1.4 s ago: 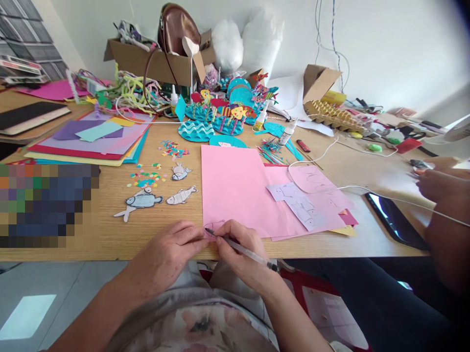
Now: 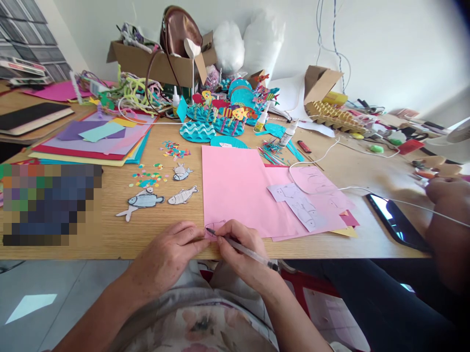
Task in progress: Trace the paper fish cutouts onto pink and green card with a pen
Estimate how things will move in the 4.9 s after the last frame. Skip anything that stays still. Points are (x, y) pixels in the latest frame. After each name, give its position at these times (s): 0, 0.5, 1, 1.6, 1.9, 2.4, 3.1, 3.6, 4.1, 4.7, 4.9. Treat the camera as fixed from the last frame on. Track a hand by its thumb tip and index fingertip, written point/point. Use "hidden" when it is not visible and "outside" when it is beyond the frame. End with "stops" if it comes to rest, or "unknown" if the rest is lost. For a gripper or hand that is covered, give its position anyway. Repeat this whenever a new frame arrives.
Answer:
clear ballpoint pen: (242, 248) (244, 248) (243, 249) (244, 248) (245, 247) (245, 247) (245, 248) (245, 248) (243, 248) (294, 262) (329, 273)
left hand: (198, 246)/(216, 241) (199, 247)/(216, 242) (199, 247)/(215, 242) (199, 246)/(215, 241) (199, 246)/(216, 240) (196, 246)/(215, 240) (194, 245)/(214, 239) (195, 245)/(214, 239) (194, 246)/(214, 240) (195, 245)/(213, 244) (190, 240)/(208, 240)
right hand: (220, 238)/(217, 241) (221, 239)/(218, 241) (221, 239)/(217, 241) (222, 239)/(218, 241) (223, 239)/(220, 241) (224, 240)/(218, 239) (225, 241)/(217, 239) (223, 240)/(216, 239) (223, 240)/(216, 239) (264, 240)/(261, 241) (297, 242)/(293, 239)

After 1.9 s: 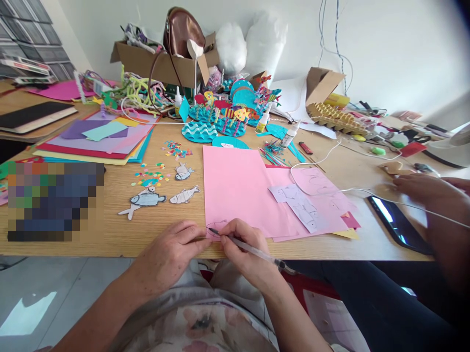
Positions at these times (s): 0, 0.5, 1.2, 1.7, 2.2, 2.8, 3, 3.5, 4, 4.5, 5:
clear ballpoint pen: (246, 247) (246, 247) (246, 248) (246, 248) (244, 248) (295, 263) (330, 274) (299, 253) (288, 242) (295, 248) (288, 248)
left hand: (200, 246)/(218, 240) (197, 245)/(216, 239) (196, 244)/(215, 238) (196, 244)/(215, 239) (196, 245)/(216, 239) (197, 244)/(214, 244) (192, 239)/(209, 240) (212, 237)/(226, 234) (197, 218)/(208, 219) (142, 203)/(151, 191) (141, 201)/(150, 195)
right hand: (224, 238)/(222, 240) (226, 240)/(219, 239) (226, 241)/(219, 239) (225, 240)/(218, 239) (224, 240)/(217, 239) (265, 241)/(262, 241) (298, 243)/(294, 240) (286, 239)/(277, 226) (275, 229)/(266, 221) (280, 230)/(272, 224) (274, 230)/(264, 224)

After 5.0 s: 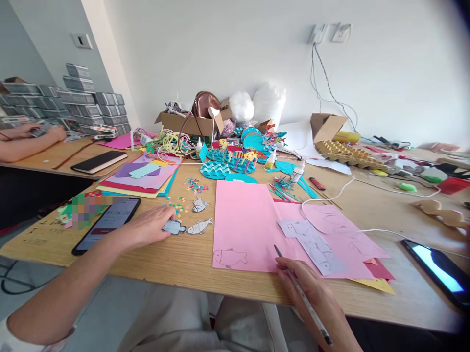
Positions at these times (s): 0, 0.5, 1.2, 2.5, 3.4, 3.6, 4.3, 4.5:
clear ballpoint pen: (300, 291) (298, 291) (286, 268) (318, 263) (296, 265) (294, 262) (324, 277) (313, 275)
slim fork-tailed paper fish cutout: (173, 224) (176, 222) (206, 210) (268, 249) (267, 258) stops
large wide paper fish cutout: (173, 227) (175, 227) (182, 240) stops
left hand: (165, 229)/(172, 224) (172, 228)/(172, 229) (200, 222)/(208, 207) (243, 242)/(246, 241) (240, 273)/(254, 265) (241, 274)/(255, 266) (241, 274)/(255, 264) (238, 278)/(252, 264)
right hand: (283, 269)/(274, 261) (281, 269)/(272, 261) (264, 251)/(258, 248) (285, 249)/(292, 244) (284, 257)/(282, 251) (288, 258)/(284, 251) (312, 267)/(309, 262) (303, 267)/(300, 259)

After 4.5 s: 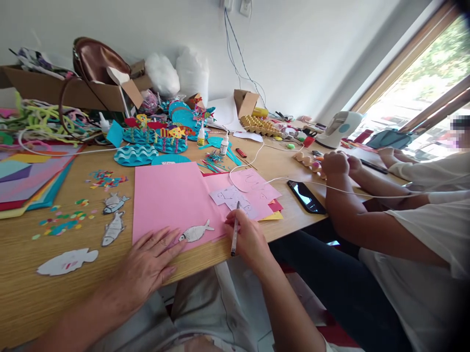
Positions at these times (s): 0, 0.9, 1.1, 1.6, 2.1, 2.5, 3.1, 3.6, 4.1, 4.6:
clear ballpoint pen: (236, 229) (201, 248) (202, 246) (202, 244) (203, 238) (202, 238) (243, 224) (222, 231) (213, 230) (212, 229)
slim fork-tailed paper fish cutout: (195, 233) (187, 239) (187, 239) (189, 239) (189, 239) (189, 238) (191, 237) (192, 236) (189, 237) (188, 238)
left hand: (174, 263)/(187, 243) (149, 252)/(174, 242) (147, 253)/(176, 241) (169, 249)/(184, 249) (161, 248)/(182, 248) (170, 241)/(184, 251) (179, 235)/(184, 248) (176, 235)/(184, 248) stops
right hand: (229, 226)/(226, 221) (197, 243)/(186, 241) (198, 242)/(186, 241) (198, 242)/(185, 239) (199, 240)/(186, 235) (198, 240)/(186, 236) (225, 218)/(212, 220) (203, 239)/(200, 242) (198, 243)/(192, 246) (199, 243)/(192, 247)

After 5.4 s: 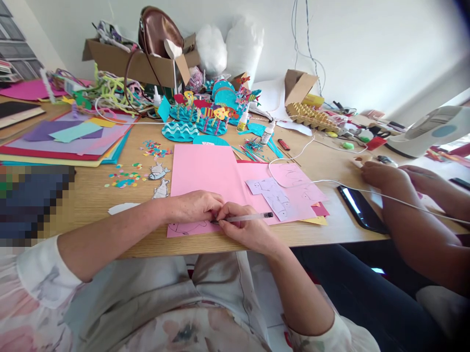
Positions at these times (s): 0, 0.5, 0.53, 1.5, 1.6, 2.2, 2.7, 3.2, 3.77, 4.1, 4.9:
clear ballpoint pen: (244, 218) (243, 219) (243, 219) (244, 219) (243, 219) (248, 220) (253, 220) (244, 220) stops
right hand: (224, 224)/(219, 225) (223, 223)/(218, 224) (223, 223)/(218, 224) (223, 223)/(219, 223) (223, 223)/(220, 224) (227, 226)/(222, 226) (233, 226)/(229, 228) (223, 222)/(219, 223) stops

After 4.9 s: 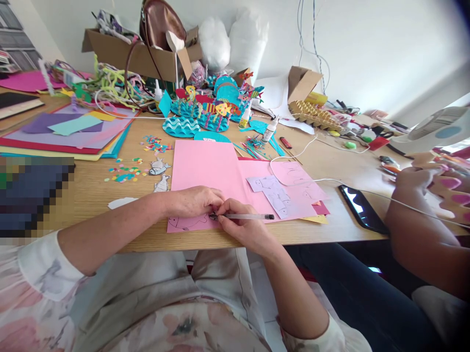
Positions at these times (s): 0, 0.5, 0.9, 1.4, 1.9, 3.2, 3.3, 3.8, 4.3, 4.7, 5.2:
clear ballpoint pen: (244, 216) (252, 216) (257, 221) (256, 222) (257, 216) (243, 205) (243, 205) (245, 204) (249, 203) stops
left hand: (217, 209)/(214, 220) (218, 206)/(218, 215) (214, 205)/(220, 216) (223, 239)/(234, 237) (224, 238)/(231, 224) (225, 241)/(232, 224) (224, 241)/(231, 225) stops
right hand: (222, 218)/(220, 219) (229, 216)/(228, 218) (237, 208)/(235, 207) (236, 208)/(233, 207) (235, 208)/(232, 208) (222, 212)/(221, 213) (223, 212)/(221, 213) (225, 210)/(222, 211) (230, 208)/(227, 209) stops

